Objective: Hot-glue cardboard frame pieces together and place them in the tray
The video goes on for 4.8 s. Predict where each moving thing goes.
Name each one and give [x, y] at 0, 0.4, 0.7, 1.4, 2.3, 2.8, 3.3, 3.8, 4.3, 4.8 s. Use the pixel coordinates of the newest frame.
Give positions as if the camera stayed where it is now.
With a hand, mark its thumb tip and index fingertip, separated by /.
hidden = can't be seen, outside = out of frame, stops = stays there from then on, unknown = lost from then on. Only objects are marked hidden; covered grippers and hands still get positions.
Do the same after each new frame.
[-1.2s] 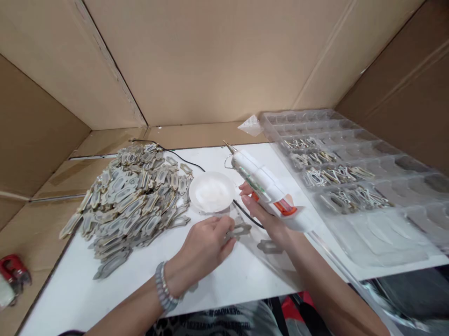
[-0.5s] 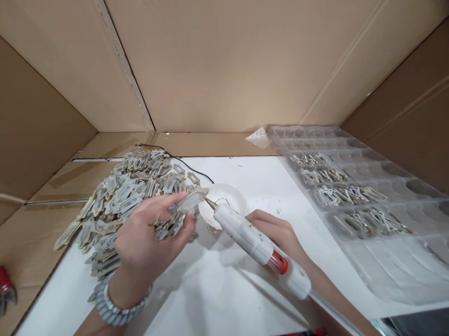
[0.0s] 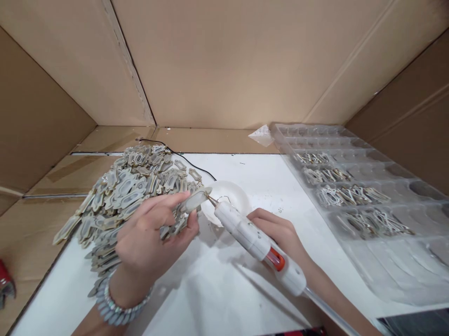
white hot glue gun: [254, 243] [255, 245] [255, 244] [258, 242] [284, 210] [283, 216] [273, 268] [266, 265] stops
gray cardboard frame piece: [196, 200] [195, 200] [195, 200] [193, 200] [245, 239] [242, 258] [174, 211] [176, 222] [179, 224] [180, 224]
left hand: [193, 207]/[174, 229] [189, 209]/[174, 230] [190, 210]/[181, 228] [189, 211]/[166, 237] [231, 237]/[214, 227] [234, 246]/[248, 240] [182, 221]/[168, 199] [188, 228]/[174, 210] [189, 230]/[175, 217] [190, 230]/[176, 216]
right hand: [253, 240]/[252, 248] [253, 238]/[254, 249] [253, 238]/[256, 250] [253, 241]/[256, 251] [253, 245]/[248, 226] [260, 255]/[242, 234] [246, 253]/[246, 265] [241, 250]/[241, 265] [242, 250]/[243, 265] [243, 249]/[248, 267]

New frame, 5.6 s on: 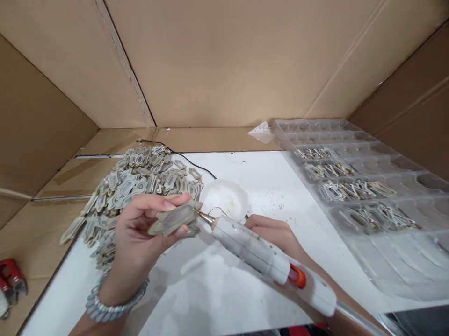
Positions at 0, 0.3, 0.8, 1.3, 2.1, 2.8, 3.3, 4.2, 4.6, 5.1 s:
white hot glue gun: [265, 258] [266, 256] [266, 251] [270, 232] [284, 219] [316, 196] [327, 190] [288, 201] [274, 205] [276, 219]
gray cardboard frame piece: [175, 219] [174, 217] [171, 214] [177, 218] [171, 208] hidden hidden hidden hidden hidden
gray cardboard frame piece: hidden hidden hidden hidden hidden [296, 262] [274, 250] [227, 225] [234, 231] [233, 251]
left hand: [188, 225]/[169, 211] [186, 222]/[168, 209] [182, 221]/[164, 207] [187, 224]/[174, 208] [174, 210]/[175, 192] [279, 272]/[286, 266] [290, 261]/[296, 267] [218, 233]/[203, 227] [222, 233]/[212, 220] [228, 234]/[245, 231]
right hand: [245, 245]/[252, 263] [250, 244]/[254, 265] [251, 243]/[263, 259] [248, 235]/[259, 241] [252, 225]/[272, 237] [278, 200]/[294, 220] [282, 198]/[291, 211] unknown

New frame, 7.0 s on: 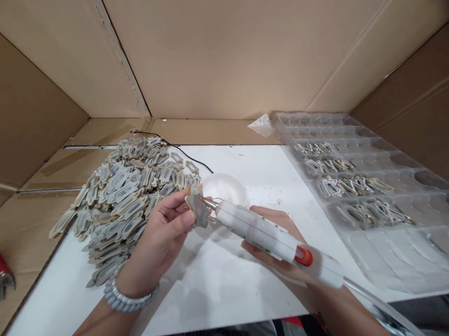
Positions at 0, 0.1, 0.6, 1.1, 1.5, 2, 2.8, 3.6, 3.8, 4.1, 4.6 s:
white hot glue gun: [270, 238] [270, 238] [271, 238] [272, 237] [274, 237] [287, 219] [263, 244] stops
gray cardboard frame piece: [199, 206] [198, 207] [199, 206] [198, 207] [198, 207] [172, 189] [180, 200] stops
left hand: [197, 211]/[199, 189] [197, 210]/[199, 188] [197, 210]/[200, 190] [196, 209]/[199, 188] [196, 211]/[196, 190] [170, 195]/[168, 170] [179, 208]/[174, 177] stops
right hand: [243, 241]/[257, 248] [243, 240]/[258, 248] [246, 242]/[260, 249] [245, 241]/[256, 248] [241, 239]/[257, 246] [248, 225]/[265, 232] [237, 248]/[262, 255] [236, 249]/[261, 258] [236, 250]/[261, 258] stops

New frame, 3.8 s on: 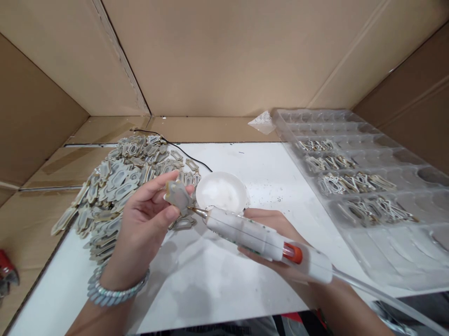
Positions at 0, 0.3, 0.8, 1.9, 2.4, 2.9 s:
white hot glue gun: [263, 242] [263, 241] [264, 241] [273, 212] [297, 216] [276, 171]
gray cardboard frame piece: [179, 197] [178, 197] [178, 196] [109, 174] [105, 179] hidden
left hand: [180, 205]/[173, 175] [179, 205]/[172, 176] [179, 204]/[170, 174] [115, 175]/[95, 150] [122, 182]/[103, 158] [118, 185]/[92, 162]
right hand: [236, 247]/[261, 255] [238, 247]/[262, 255] [239, 248]/[262, 253] [246, 220]/[269, 228] [259, 220]/[274, 227] [270, 181]/[275, 181]

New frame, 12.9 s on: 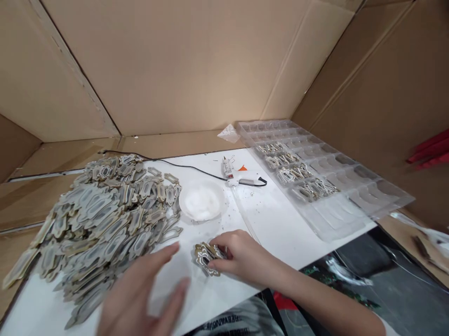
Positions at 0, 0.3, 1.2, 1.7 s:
bunch of gold-edged frame pieces: [208, 258] [217, 260] [204, 263] [204, 259]
left hand: [190, 285]/[185, 248] [217, 271]/[214, 242] [191, 293]/[192, 279] [201, 279]/[204, 277]
right hand: [209, 269]/[216, 266] [220, 258]/[210, 249] [218, 268]/[213, 254] [229, 247]/[227, 251]

